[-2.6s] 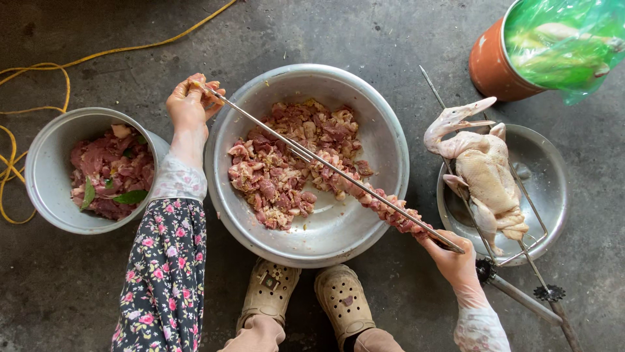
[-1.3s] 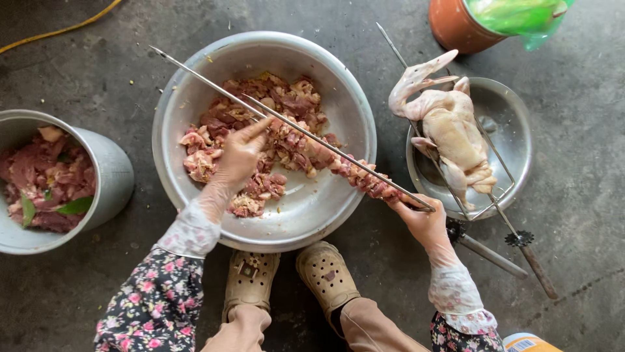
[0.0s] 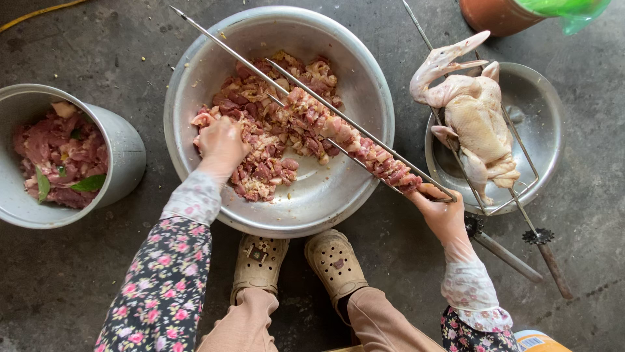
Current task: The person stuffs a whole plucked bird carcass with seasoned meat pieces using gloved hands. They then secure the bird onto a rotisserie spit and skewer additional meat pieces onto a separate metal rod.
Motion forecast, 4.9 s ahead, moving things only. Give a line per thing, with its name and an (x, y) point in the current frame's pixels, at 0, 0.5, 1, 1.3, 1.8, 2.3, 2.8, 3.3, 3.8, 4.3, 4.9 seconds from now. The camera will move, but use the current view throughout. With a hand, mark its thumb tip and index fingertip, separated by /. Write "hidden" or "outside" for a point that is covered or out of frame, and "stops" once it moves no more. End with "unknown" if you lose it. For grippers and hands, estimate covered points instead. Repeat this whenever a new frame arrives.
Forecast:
three-pronged metal skewer with meat: (327, 119) (317, 115) (322, 132) (319, 136) (319, 129) (325, 127) (325, 130) (321, 134) (322, 130) stops
seasoned meat piece: hidden (215, 103) (180, 74) (173, 66) (202, 69) (197, 55) (164, 44) (165, 51) (211, 63) hidden hidden
left hand: (246, 147)/(234, 135) (214, 104)/(219, 98) (163, 51)/(169, 51) (161, 50)/(162, 43) (197, 68)/(160, 27) (200, 72)/(200, 65) (159, 40)/(154, 33) (145, 37)/(157, 36) (204, 56)/(215, 51) (207, 128)/(204, 120) (200, 79)/(204, 69)

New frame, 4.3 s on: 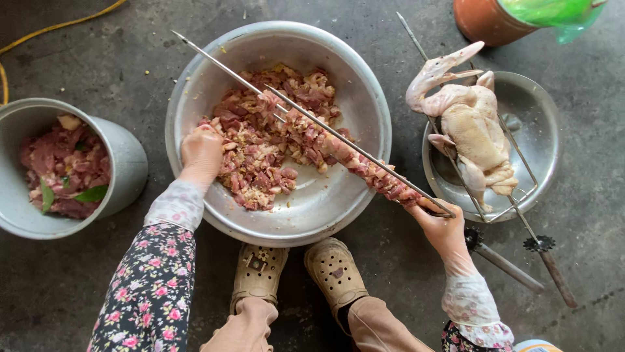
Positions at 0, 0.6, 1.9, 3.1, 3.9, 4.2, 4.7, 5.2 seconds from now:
three-pronged metal skewer with meat: (322, 137) (323, 135) (306, 144) (314, 138) (311, 142) (311, 135) (314, 131) (318, 130)
seasoned meat piece: hidden (210, 101) (201, 75) (231, 93) (218, 85) (261, 103) hidden hidden
seasoned meat piece: hidden hidden hidden (183, 81) (168, 62) (224, 73) hidden hidden
left hand: (210, 136)/(207, 128) (204, 89)/(208, 79) (204, 69)/(209, 60) (181, 68)/(184, 69) (160, 49)/(165, 41) (219, 68)/(222, 59) (211, 117)/(200, 122) (221, 142)/(223, 136)

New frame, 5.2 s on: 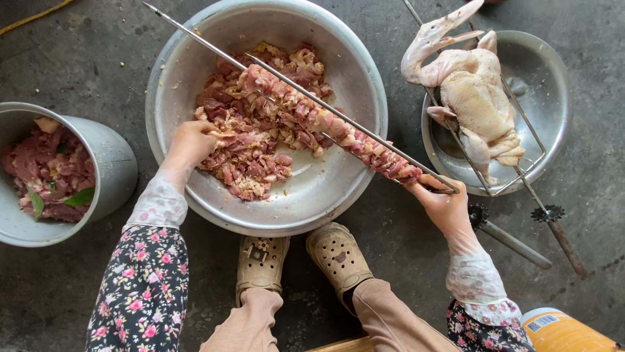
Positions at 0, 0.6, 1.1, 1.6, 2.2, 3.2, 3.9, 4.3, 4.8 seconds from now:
three-pronged metal skewer with meat: (312, 112) (314, 115) (313, 114) (315, 118) (313, 126) (315, 118) (319, 116) (318, 118) (312, 126)
seasoned meat piece: (221, 136) (219, 124) (214, 104) (203, 97) (140, 49) (251, 78) hidden hidden hidden
seasoned meat piece: hidden hidden hidden hidden hidden hidden (224, 116) (198, 94) (143, 49)
left hand: (215, 134)/(216, 128) (218, 111)/(222, 109) (206, 98)/(208, 87) (200, 94)/(201, 85) (132, 43)/(125, 33) (237, 85)/(240, 67) (228, 123)/(229, 121) (192, 88)/(198, 82) (138, 46)/(136, 39)

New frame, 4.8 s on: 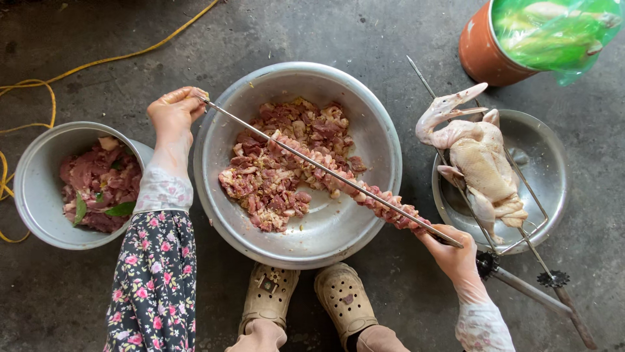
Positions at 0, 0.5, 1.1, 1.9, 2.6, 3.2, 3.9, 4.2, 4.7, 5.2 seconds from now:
three-pronged metal skewer with meat: (332, 173) (334, 175) (325, 161) (303, 147) (296, 137) (311, 141) (351, 146) (353, 143) (350, 148) (351, 156)
seasoned meat piece: (202, 98) (224, 110) (285, 123) hidden hidden hidden hidden hidden hidden hidden
seasoned meat piece: hidden hidden hidden hidden hidden hidden hidden hidden (264, 178) (247, 156)
left hand: (198, 95)/(198, 90) (220, 107)/(223, 98) (276, 122)/(281, 122) (300, 124)/(301, 158) (326, 145)/(342, 156) (359, 168)/(362, 179) (266, 183)/(251, 159) (277, 204)/(271, 201) (264, 186)/(274, 172) (249, 160)/(250, 151)
right hand: (419, 233)/(427, 226) (417, 231)/(424, 225) (400, 226)/(403, 222) (374, 222)/(371, 215) (362, 215)/(358, 208) (371, 219)/(366, 212) (419, 221)/(424, 215) (420, 220)/(425, 215) (418, 223)/(423, 216) (421, 228)/(425, 222)

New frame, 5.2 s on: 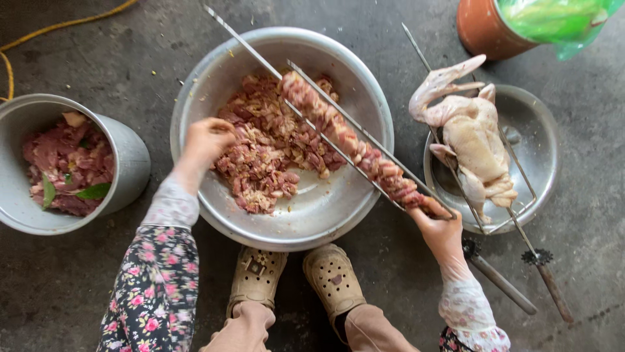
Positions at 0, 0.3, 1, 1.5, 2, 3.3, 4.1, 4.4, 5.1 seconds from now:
three-pronged metal skewer with meat: (340, 132) (320, 151) (319, 152) (333, 140) (332, 140) (318, 150) (325, 140) (325, 139) (316, 143)
seasoned meat piece: (228, 132) (172, 81) (172, 67) hidden hidden hidden hidden hidden hidden
seasoned meat piece: hidden hidden hidden hidden (235, 132) (170, 69) hidden hidden hidden
seasoned meat piece: hidden hidden hidden hidden hidden hidden hidden (228, 135) (216, 140)
left hand: (231, 136)/(231, 127) (167, 76)/(172, 70) (168, 65)/(174, 56) (241, 135)/(247, 130) (231, 129)/(237, 127) (167, 60)/(173, 58) (236, 148)/(237, 144) (225, 135)/(230, 127) (224, 143)/(217, 121)

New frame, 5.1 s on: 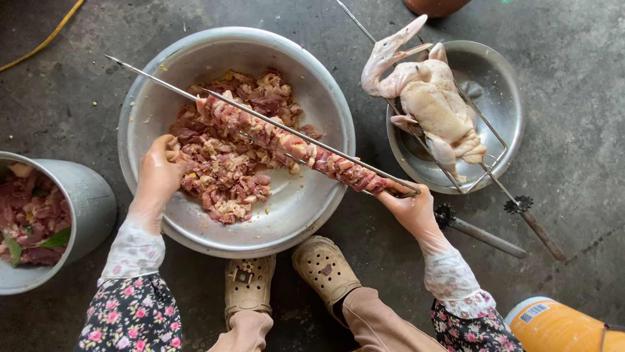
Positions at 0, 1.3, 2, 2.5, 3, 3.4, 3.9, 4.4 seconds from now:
three-pronged metal skewer with meat: (278, 139) (276, 143) (252, 127) (210, 131) (202, 127) (220, 129) (234, 123) (243, 125)
seasoned meat piece: (178, 154) (164, 101) hidden hidden hidden hidden hidden hidden
left hand: (186, 156)/(175, 134) (156, 97)/(162, 88) (154, 81)/(184, 83) (174, 99)/(196, 109) (222, 120)/(239, 131) (110, 96)/(147, 88) (167, 131)/(165, 118) (146, 128)/(137, 120)
right hand: (376, 191)/(381, 179) (377, 192)/(380, 182) (350, 191)/(348, 186) (316, 193)/(316, 190) (309, 193)/(307, 189) (322, 188)/(322, 184) (334, 184)/(333, 182) (339, 183)/(340, 180)

